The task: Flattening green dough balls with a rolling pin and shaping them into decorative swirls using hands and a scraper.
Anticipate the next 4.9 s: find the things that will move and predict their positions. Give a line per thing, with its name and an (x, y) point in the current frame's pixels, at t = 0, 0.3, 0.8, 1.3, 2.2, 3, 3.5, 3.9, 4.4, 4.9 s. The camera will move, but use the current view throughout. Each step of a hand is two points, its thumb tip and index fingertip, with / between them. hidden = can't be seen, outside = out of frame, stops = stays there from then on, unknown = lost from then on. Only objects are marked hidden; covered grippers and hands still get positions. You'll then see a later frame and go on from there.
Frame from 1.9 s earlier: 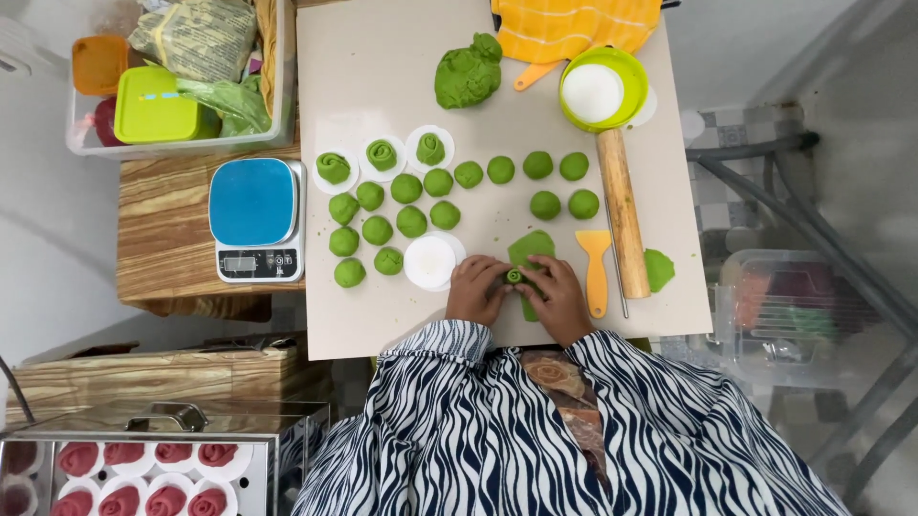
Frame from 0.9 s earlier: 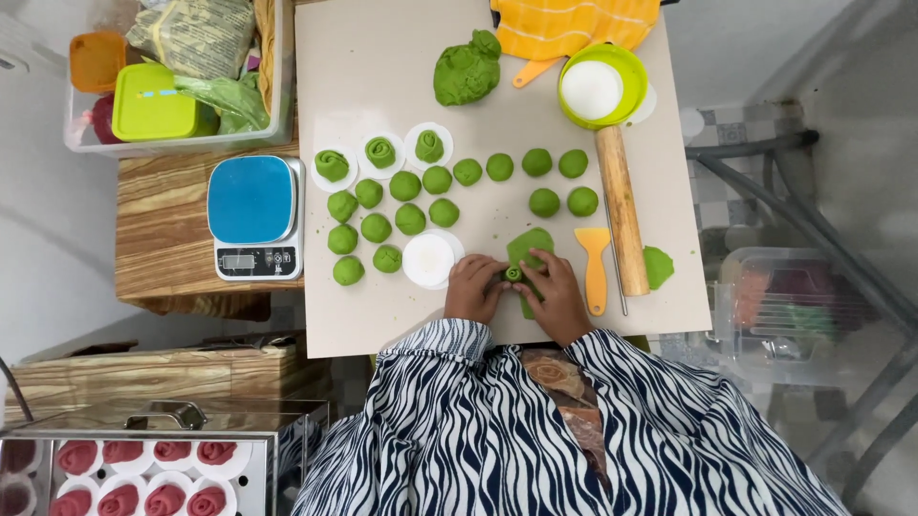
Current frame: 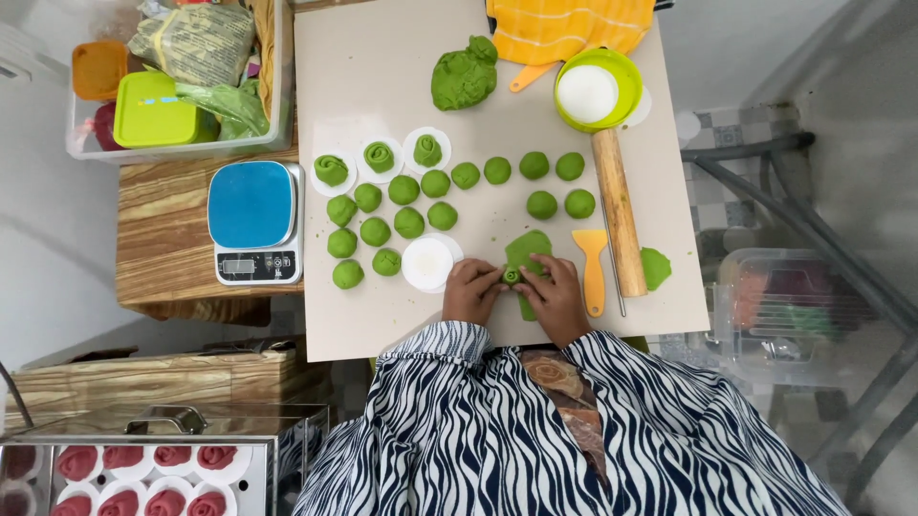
flat green dough petal: (528, 308) (528, 308) (528, 308) (528, 308) (531, 300) (530, 300) (530, 291) (523, 283) (517, 283) (516, 281)
left hand: (506, 282)/(502, 269) (506, 281)/(504, 268) (506, 282)/(504, 268) (507, 282)/(502, 267) (539, 314)/(522, 314) (544, 318)/(517, 316) (525, 300)/(516, 303) (506, 300)/(505, 292) (506, 291)/(498, 288) (497, 284)/(499, 272)
right hand: (518, 283)/(520, 268) (519, 284)/(520, 271) (519, 283)/(524, 275) (569, 264)/(564, 259) (545, 288)/(554, 280) (545, 275)/(551, 277) (541, 271)/(538, 266) (536, 271)/(535, 256) (531, 273)/(529, 260) (525, 269)/(527, 250)

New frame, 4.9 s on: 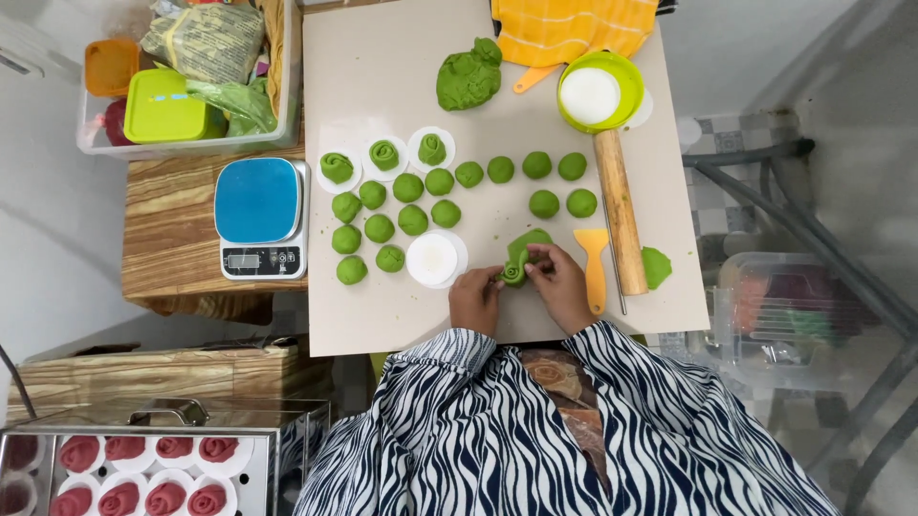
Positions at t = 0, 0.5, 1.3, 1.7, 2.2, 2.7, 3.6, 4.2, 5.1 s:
right hand: (528, 266)/(529, 247) (527, 265)/(516, 259) (510, 286)/(511, 243) (514, 285)/(517, 248) (518, 283)/(522, 249) stops

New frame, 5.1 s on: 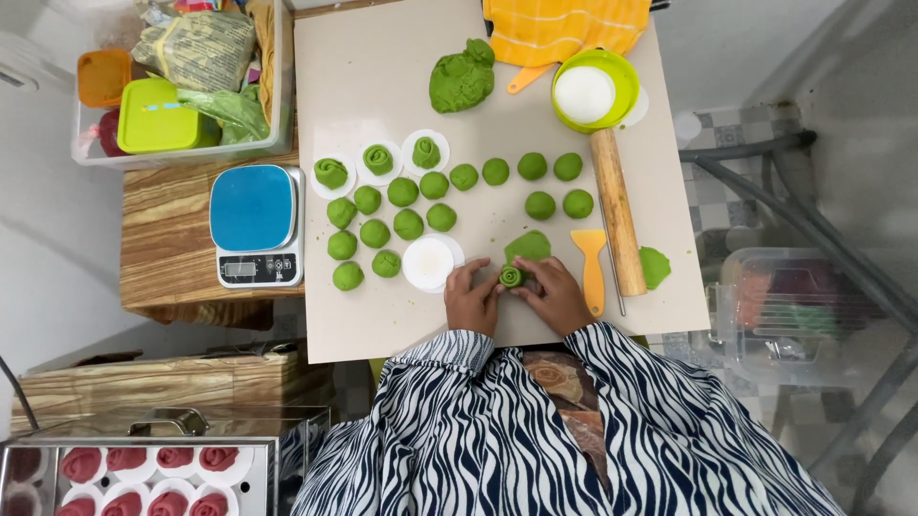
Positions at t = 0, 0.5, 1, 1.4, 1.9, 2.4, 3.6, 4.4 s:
flat green dough petal: (528, 245) (528, 245) (528, 245) (528, 245) (523, 255) (520, 257) (514, 258) (508, 256)
left hand: (501, 284)/(500, 272) (503, 287)/(499, 273) (504, 286)/(499, 271) (486, 276)/(491, 270) (492, 252)/(494, 249) (490, 253)/(493, 241) (499, 248)/(503, 244) (493, 246)/(491, 243)
right hand: (517, 290)/(517, 258) (515, 292)/(517, 256) (520, 291)/(519, 259) (575, 257)/(570, 248) (539, 247)/(542, 231) (540, 246)/(534, 244) (523, 252)/(521, 250) (522, 248)/(518, 240)

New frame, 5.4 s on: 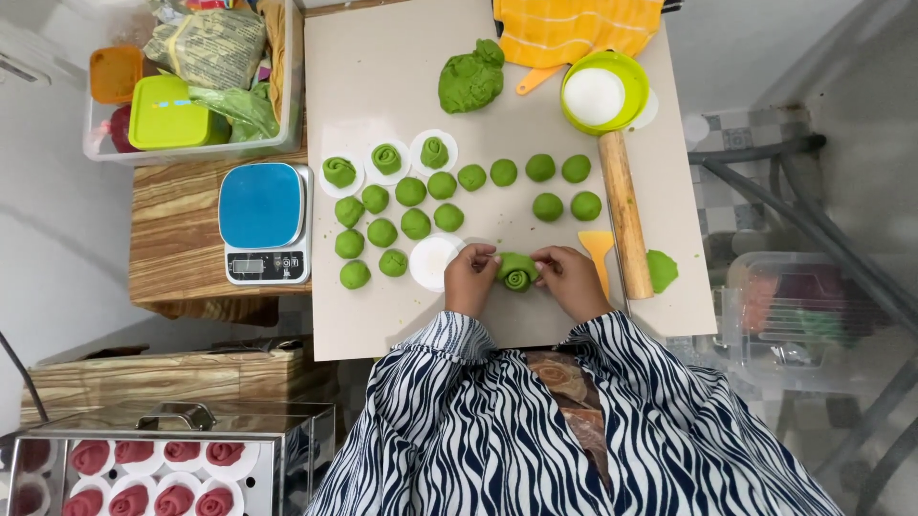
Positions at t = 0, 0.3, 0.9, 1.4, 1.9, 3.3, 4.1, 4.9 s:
left hand: (497, 259)/(494, 252) (497, 261)/(494, 252) (497, 270)/(498, 264) (501, 279)/(502, 274) (505, 285)/(504, 278) (503, 278)/(497, 275) (504, 301)/(503, 285) (500, 319)/(495, 274)
right hand: (538, 265)/(532, 258) (536, 272)/(532, 265) (532, 283)/(531, 267) (533, 285)/(535, 286) (531, 285)/(532, 289) (529, 282)/(537, 280) (527, 290)/(533, 293) (530, 294)/(529, 291)

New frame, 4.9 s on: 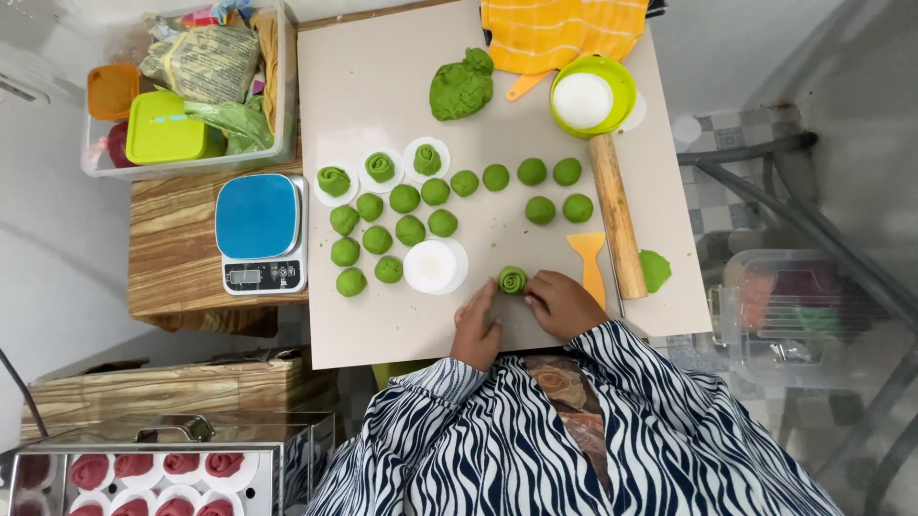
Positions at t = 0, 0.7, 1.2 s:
left hand: (497, 323)/(491, 278) (514, 341)/(489, 282) (518, 338)/(486, 281)

